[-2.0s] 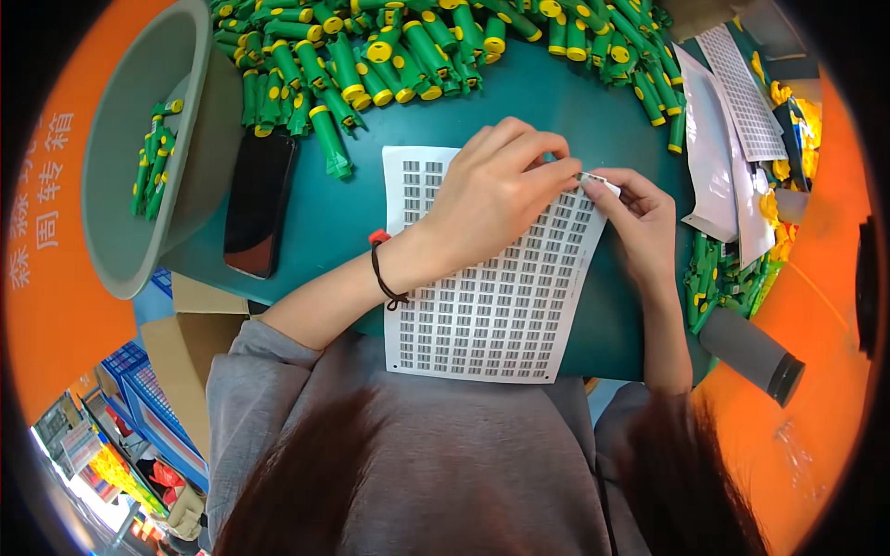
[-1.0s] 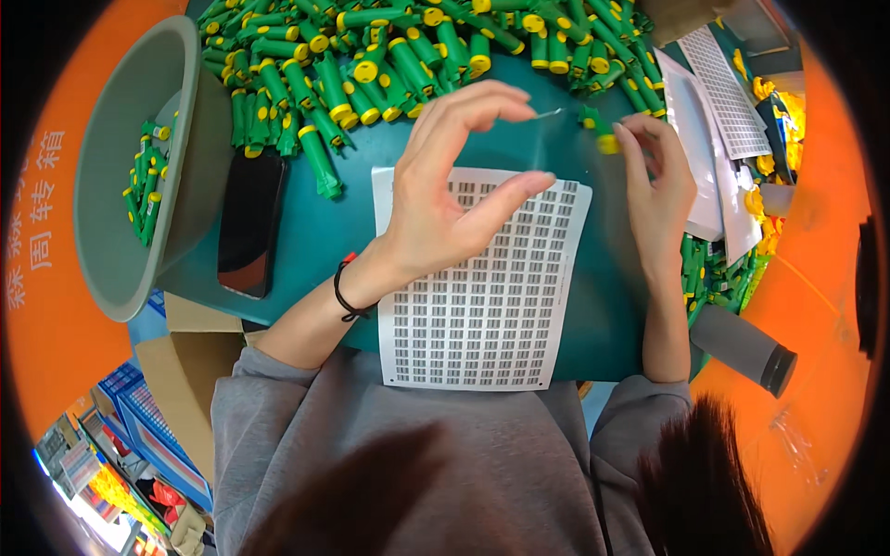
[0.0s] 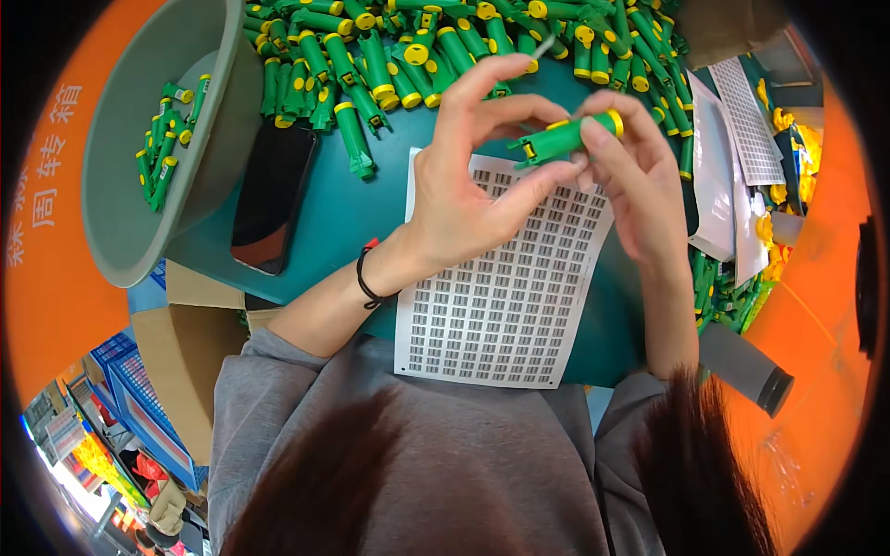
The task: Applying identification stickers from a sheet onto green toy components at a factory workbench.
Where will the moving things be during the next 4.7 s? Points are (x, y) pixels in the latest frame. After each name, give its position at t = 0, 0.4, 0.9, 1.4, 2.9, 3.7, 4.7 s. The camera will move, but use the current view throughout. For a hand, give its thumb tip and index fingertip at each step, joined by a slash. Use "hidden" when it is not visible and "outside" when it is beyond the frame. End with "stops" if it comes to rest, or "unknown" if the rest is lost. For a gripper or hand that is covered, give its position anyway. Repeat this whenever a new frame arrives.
green toy tube with yellow cap: (565, 139) (563, 174) (545, 190) (547, 197) (169, 127) hidden hidden
green toy tube with yellow cap: (649, 129) (649, 129) (649, 129) (649, 129) (649, 129) (649, 129) (631, 203)
small barcode sticker: (544, 46) (573, 130) (577, 197) (577, 203) hidden hidden hidden
small barcode sticker: hidden hidden hidden hidden (591, 193) (593, 203) (571, 180)
left hand: (556, 166)/(513, 57) (538, 146)/(538, 121) (549, 188)/(543, 181) (549, 192)/(543, 184) (303, 80)/(291, 33) (581, 204)/(584, 194) (567, 183)/(570, 172)
right hand: (585, 137)/(580, 105) (585, 209)/(596, 163) (573, 225)/(585, 176) (571, 231)/(585, 181) (606, 211)/(604, 204) (617, 204)/(611, 194) (639, 224)/(641, 194)

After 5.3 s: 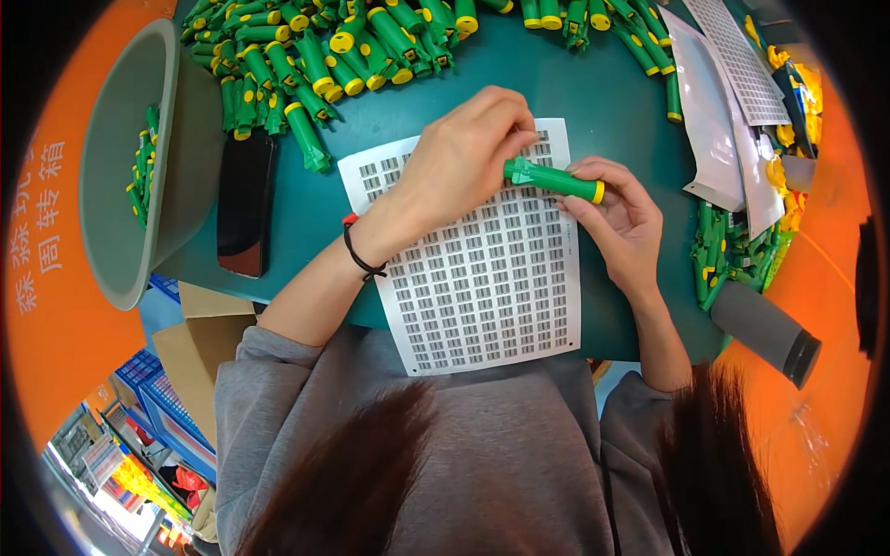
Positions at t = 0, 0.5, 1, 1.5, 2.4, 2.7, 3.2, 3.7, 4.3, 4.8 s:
white barcode sticker sheet: (473, 253) (474, 250) (474, 250) (474, 250) (480, 245) (470, 249) (489, 264) (492, 259) (504, 257) (502, 253)
green toy tube with yellow cap: (553, 179) (539, 199) (545, 205) (543, 211) (142, 158) (142, 158) hidden hidden hidden hidden
small barcode sticker: (560, 169) (575, 204) (573, 209) (558, 214) hidden hidden hidden hidden hidden hidden
left hand: (527, 133)/(526, 126) (547, 201)/(543, 190) (548, 205)/(543, 191) (573, 187)/(554, 207) (266, 186)/(229, 159) (385, 174)/(377, 139) (403, 186)/(403, 152) (419, 164)/(427, 163) (429, 175)/(442, 147) (438, 168)/(458, 141)
right hand: (575, 200)/(577, 167) (564, 224)/(574, 180) unknown

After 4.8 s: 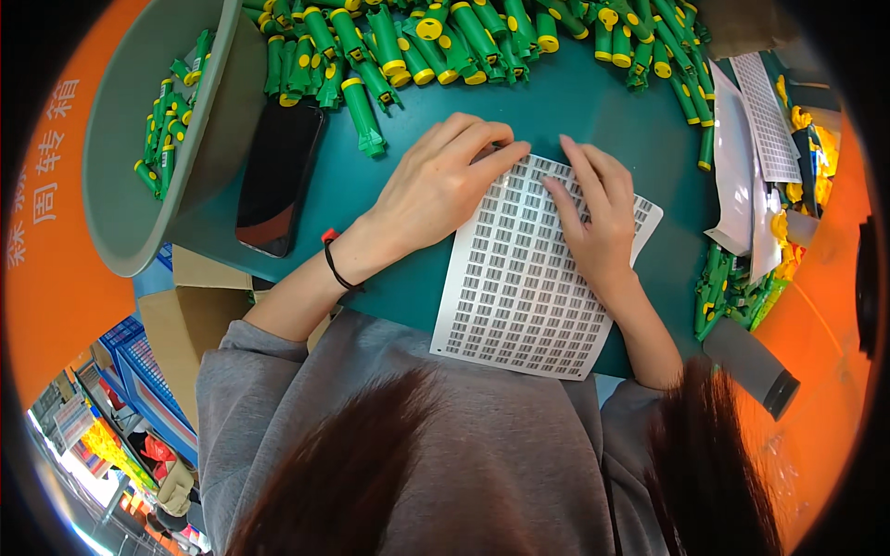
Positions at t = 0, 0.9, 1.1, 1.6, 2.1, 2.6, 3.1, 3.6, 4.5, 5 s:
green toy tube with yellow cap: (706, 146) (706, 146) (706, 146) (706, 146) (706, 146) (706, 146) (706, 146) (706, 145) (639, 176) (543, 225)
small barcode sticker: hidden hidden hidden hidden hidden hidden hidden (503, 157) (497, 154) (573, 236)
right hand: (554, 181)/(561, 154) (609, 215)/(620, 187) (606, 213)/(616, 184) (605, 215)/(616, 185) (616, 203)/(623, 180) (633, 226)/(642, 205) (685, 189)/(694, 177) (694, 159)/(716, 163) (652, 205)/(655, 177) (560, 254)/(574, 209)

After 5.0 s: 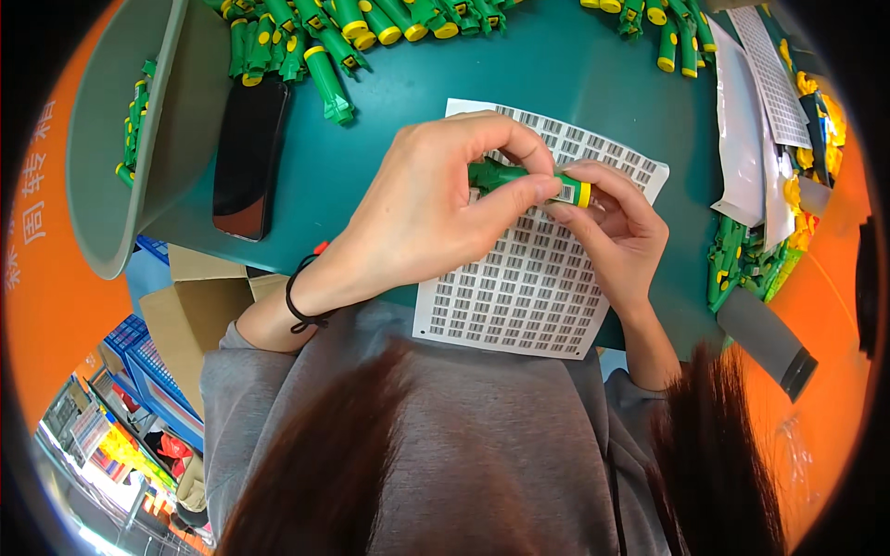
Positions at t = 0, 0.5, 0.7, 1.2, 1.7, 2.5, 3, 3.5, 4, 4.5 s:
green toy tube with yellow cap: (530, 182) (543, 186) (542, 185) (544, 203) (524, 244) hidden hidden hidden hidden hidden
green toy tube with yellow cap: hidden hidden hidden hidden hidden (701, 33) (704, 64) (567, 169) (564, 189) (563, 194)
small barcode sticker: hidden hidden hidden hidden hidden (503, 114) (502, 110) (585, 178) (596, 202) (596, 205)
left hand: (535, 190)/(531, 177) (547, 191)/(539, 176) (546, 188)/(539, 174) (572, 190)/(561, 213) (541, 239)/(544, 224) (491, 121)/(491, 103) (491, 114)/(484, 104) (557, 173)/(555, 157) (572, 197)/(571, 180) (569, 196)/(564, 178)
right hand: (554, 215)/(565, 164) (566, 220)/(581, 167) (565, 217)/(581, 165) (562, 226)/(573, 160) (666, 202)/(531, 88) (647, 44)/(675, 63) (711, 92)/(714, 72) (594, 192)/(604, 148) (586, 224)/(602, 170) (583, 227)/(600, 175)

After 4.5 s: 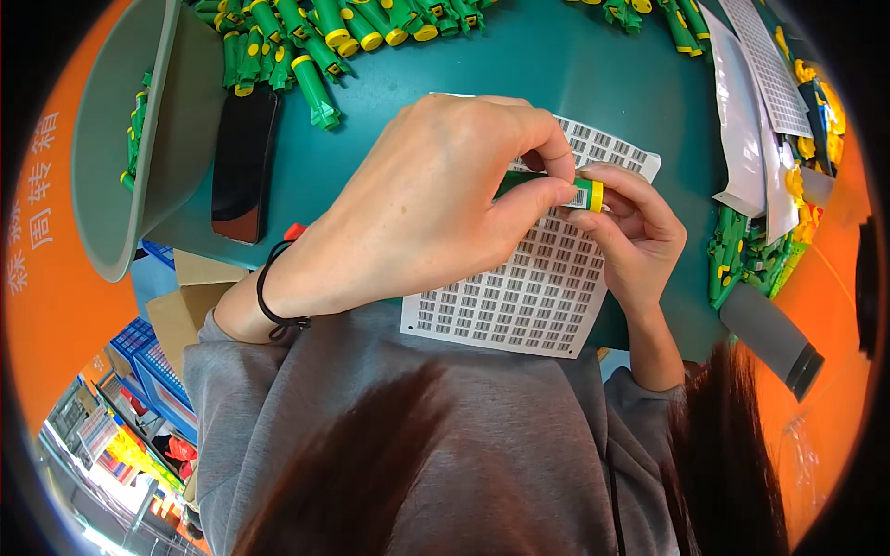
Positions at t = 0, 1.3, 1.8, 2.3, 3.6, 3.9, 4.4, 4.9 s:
green toy tube with yellow cap: hidden hidden (578, 139) (579, 159) (564, 170) (551, 189) hidden hidden
small barcode sticker: hidden hidden (517, 110) (577, 149) (598, 181) (573, 189) hidden hidden
left hand: (548, 189)/(544, 171) (471, 105)/(477, 82) (497, 113)/(502, 101) (549, 147)/(549, 130) (576, 175)/(568, 159) (579, 170)/(560, 203) (181, 72)/(170, 52) (517, 138)/(524, 122)
right hand: (570, 222)/(585, 167) outside (599, 168)/(608, 130) (592, 193)/(599, 147) (584, 207)/(602, 159) (572, 220)/(599, 152) (603, 152)/(609, 120) (603, 138)/(604, 118)

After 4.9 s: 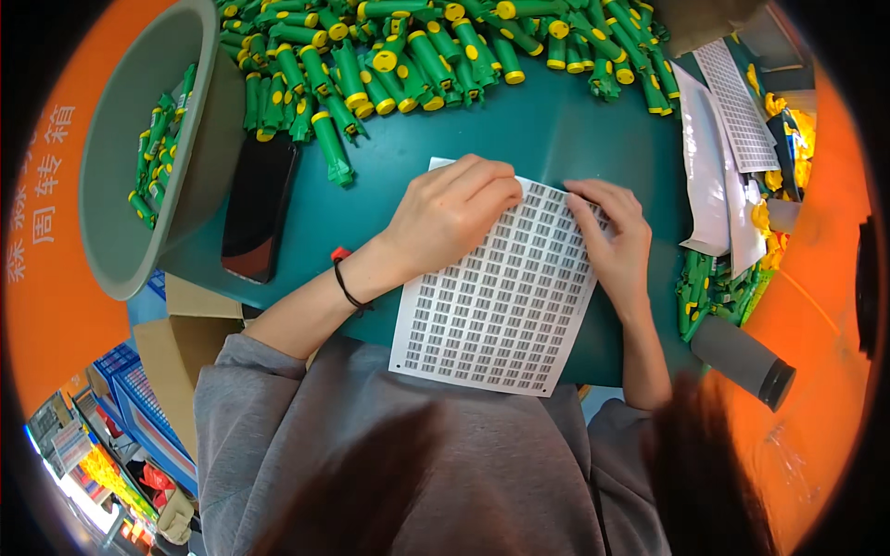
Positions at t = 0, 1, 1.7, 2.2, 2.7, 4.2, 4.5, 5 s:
green toy tube with yellow cap: hidden (563, 212) (550, 230) (550, 237) hidden hidden hidden hidden
green toy tube with yellow cap: hidden (553, 108) (553, 108) (553, 108) (571, 105) (538, 245) stops
small barcode sticker: (520, 186) (585, 206) (578, 241) (562, 242) hidden hidden hidden hidden
left hand: (505, 200)/(512, 187) (555, 227)/(563, 211) (562, 237)/(559, 220) (570, 233)/(559, 257) (315, 123)/(312, 92) (544, 243)/(542, 230) stops
right hand: (580, 198)/(581, 180) (581, 243)/(598, 207) (569, 263)/(586, 220) (565, 261)/(584, 208) (584, 126)/(595, 101) (555, 267)/(563, 227) stops

